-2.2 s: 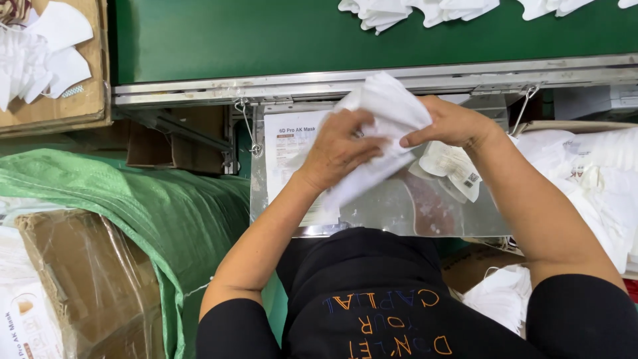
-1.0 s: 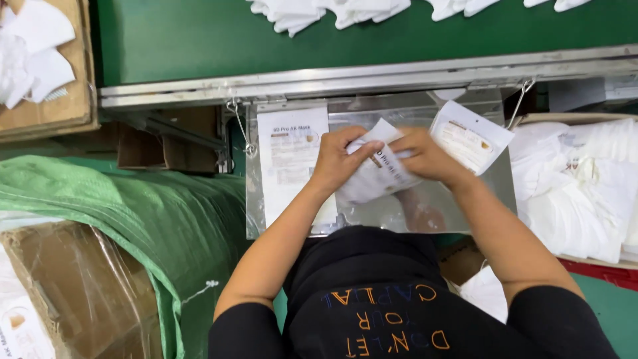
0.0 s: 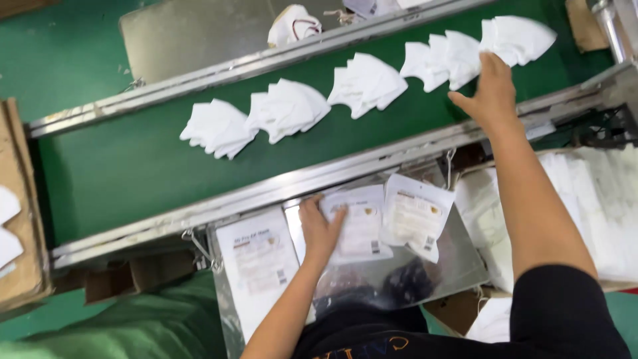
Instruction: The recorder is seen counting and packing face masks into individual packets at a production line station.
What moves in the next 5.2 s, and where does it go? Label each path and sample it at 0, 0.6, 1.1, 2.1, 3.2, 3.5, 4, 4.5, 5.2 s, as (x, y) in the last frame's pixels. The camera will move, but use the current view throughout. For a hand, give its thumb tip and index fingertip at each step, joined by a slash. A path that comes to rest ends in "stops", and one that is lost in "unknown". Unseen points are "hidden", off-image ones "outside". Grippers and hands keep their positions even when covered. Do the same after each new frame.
stack of white masks: (444, 60) (374, 73) (238, 124) (286, 132) (315, 131) (316, 130) (266, 140) (247, 171) (336, 203)
left hand: (342, 208)/(318, 196) (193, 104)/(154, 109) (208, 133)/(179, 137) (299, 153)/(271, 112) (311, 154)/(283, 89) (318, 154)/(309, 107) (274, 164)/(248, 119) (255, 175)/(224, 150) (272, 252)/(273, 247)
right hand: (455, 93)/(483, 54) (377, 87)/(396, 69) (234, 156)/(249, 107) (289, 162)/(274, 102) (313, 124)/(315, 106) (310, 155)/(308, 108) (258, 154)/(260, 112) (251, 175)/(242, 150) (343, 192)/(341, 167)

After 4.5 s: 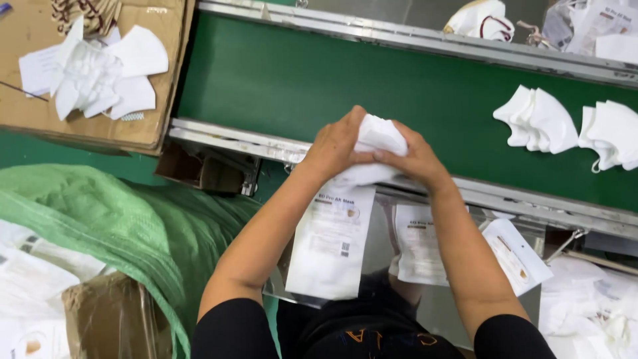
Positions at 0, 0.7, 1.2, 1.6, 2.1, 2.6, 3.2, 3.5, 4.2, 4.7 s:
white printed mask packet: (332, 239) (356, 237) (365, 256) (367, 250) (380, 269) (389, 275) (396, 271) (406, 276) (413, 288) (388, 243)
stack of white masks: (375, 148) (447, 217) (405, 207) (446, 320) (397, 202) (410, 226) (401, 244) (408, 250) hidden hidden
left hand: (375, 154)/(361, 116) (356, 234)/(362, 230) (359, 246)/(361, 242) (378, 244)/(379, 229) (396, 257)/(399, 252) (395, 264)/(404, 246) (394, 260)/(393, 237) (411, 271)/(408, 245) (400, 258)/(396, 251) (385, 205)/(383, 207)
right hand: (373, 152)/(374, 124) (454, 215)/(463, 190) (400, 225)/(405, 200) (450, 320)/(460, 300) (409, 220)/(409, 191) (423, 263)/(404, 225) (414, 273)/(406, 246) (418, 273)/(414, 257) (429, 281)/(424, 262) (440, 296)/(435, 286)

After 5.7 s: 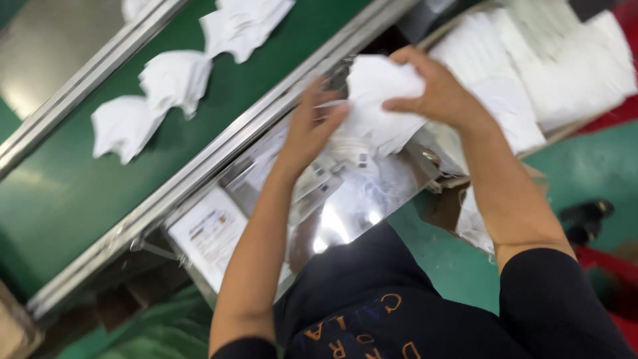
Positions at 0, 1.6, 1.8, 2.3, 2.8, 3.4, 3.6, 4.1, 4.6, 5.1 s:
stack of white masks: (384, 102) (113, 135) (97, 144) (115, 133) (129, 132) (168, 114) (167, 127) (136, 101) (139, 153) (161, 157)
left hand: (344, 110)/(323, 78) (96, 140)/(93, 132) (88, 135)/(71, 133) (101, 152)/(70, 162) (125, 132)/(117, 119) (183, 136)/(139, 101) (186, 135)/(133, 100) (92, 155)/(63, 151) (32, 185)/(5, 165) (171, 167)/(121, 141)
right hand: (388, 105)/(397, 59) (512, 57)/(540, 54) (351, 49)/(362, 14) (150, 121)/(129, 85) (166, 151)/(115, 104) (177, 144)/(130, 91) (162, 149)/(117, 93) (103, 100)/(111, 79) (123, 149)/(114, 129) (161, 179)/(143, 143)

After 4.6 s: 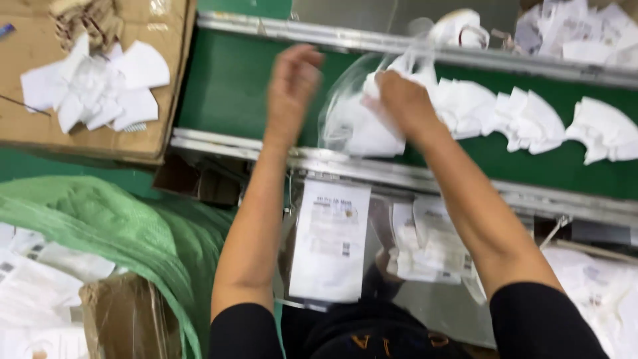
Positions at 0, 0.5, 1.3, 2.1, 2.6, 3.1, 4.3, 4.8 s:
white printed mask packet: (330, 240) (330, 240) (358, 227) (365, 237) (353, 228) (377, 260) (406, 273) (394, 278)
stack of white masks: (367, 120) (367, 132) (408, 184) (433, 209) (404, 188) (409, 201) hidden hidden
left hand: (322, 82)/(316, 53) (359, 142)/(361, 99) (353, 225)/(357, 217) (379, 235)/(390, 228) (396, 241)/(400, 236) (404, 240)/(389, 191) (394, 249)/(390, 240) (391, 245)/(383, 240)
right hand: (364, 108)/(372, 91) (353, 146)/(365, 112) (404, 199)/(420, 169) (437, 226)/(432, 198) (405, 206)/(408, 178) (420, 240)/(411, 213) (418, 260)/(407, 254) (386, 257)/(395, 243)

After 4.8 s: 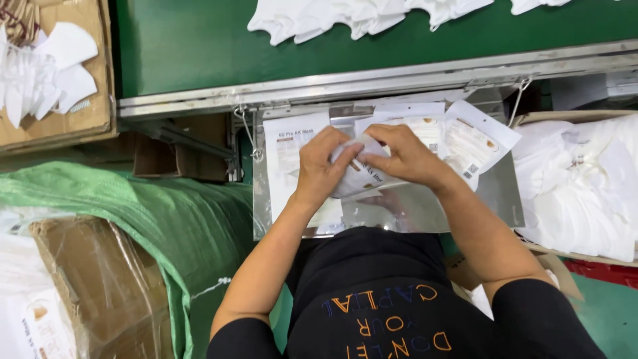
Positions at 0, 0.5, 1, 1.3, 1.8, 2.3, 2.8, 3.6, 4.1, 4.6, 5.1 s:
white printed mask packet: (361, 170) (381, 158) (469, 140) (469, 132) (470, 119) stops
white printed mask packet: (291, 165) (291, 165) (291, 165) (291, 165) (291, 165) (291, 165) (291, 165) (291, 165) (291, 165) (291, 165) (296, 134)
stack of white masks: hidden (406, 1) (406, 1) outside outside (388, 10) outside outside outside (328, 16) (356, 46)
left hand: (360, 148)/(351, 145) (378, 122)/(366, 122) (458, 108)/(438, 86) (277, 55)/(264, 47) outside/(265, 13) (378, 18)/(365, 13) (393, 44)/outside (281, 3)/outside (346, 34)/outside (334, 47)/(325, 2) (300, 125)/(297, 117)
right hand: (361, 163)/(367, 149) (402, 166)/(406, 163) (467, 58)/(501, 20) (372, 10)/outside (318, 11)/outside outside (393, 45)/outside outside (338, 9)/outside (335, 56)/(335, 15) (376, 53)/(386, 16)

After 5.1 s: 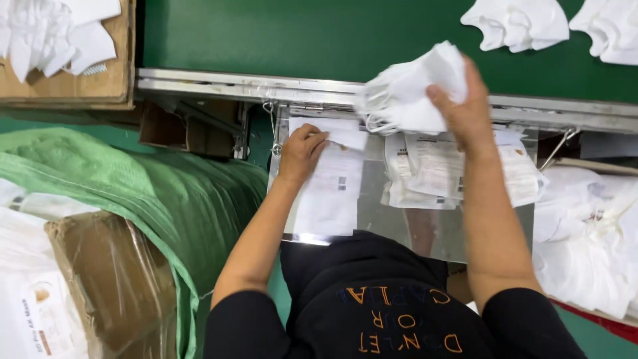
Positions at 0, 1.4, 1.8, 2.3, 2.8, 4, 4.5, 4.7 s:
white printed mask packet: (329, 160) (336, 152) (359, 152) (377, 187) (396, 192) (457, 161) outside outside
stack of white masks: (417, 92) (392, 105) (419, 126) (392, 163) hidden hidden hidden hidden
left hand: (329, 146)/(328, 138) (398, 165)/(399, 159) (404, 173)/(390, 134) (392, 186)/(386, 151) (400, 177)/(394, 170) (459, 166)/(409, 149) outside outside
right hand: (426, 94)/(443, 59) (400, 132)/(404, 102) (429, 161)/(414, 119) (412, 185)/(406, 172) (410, 193)/(400, 184) (528, 195)/(538, 172) (158, 200)/(147, 181) outside

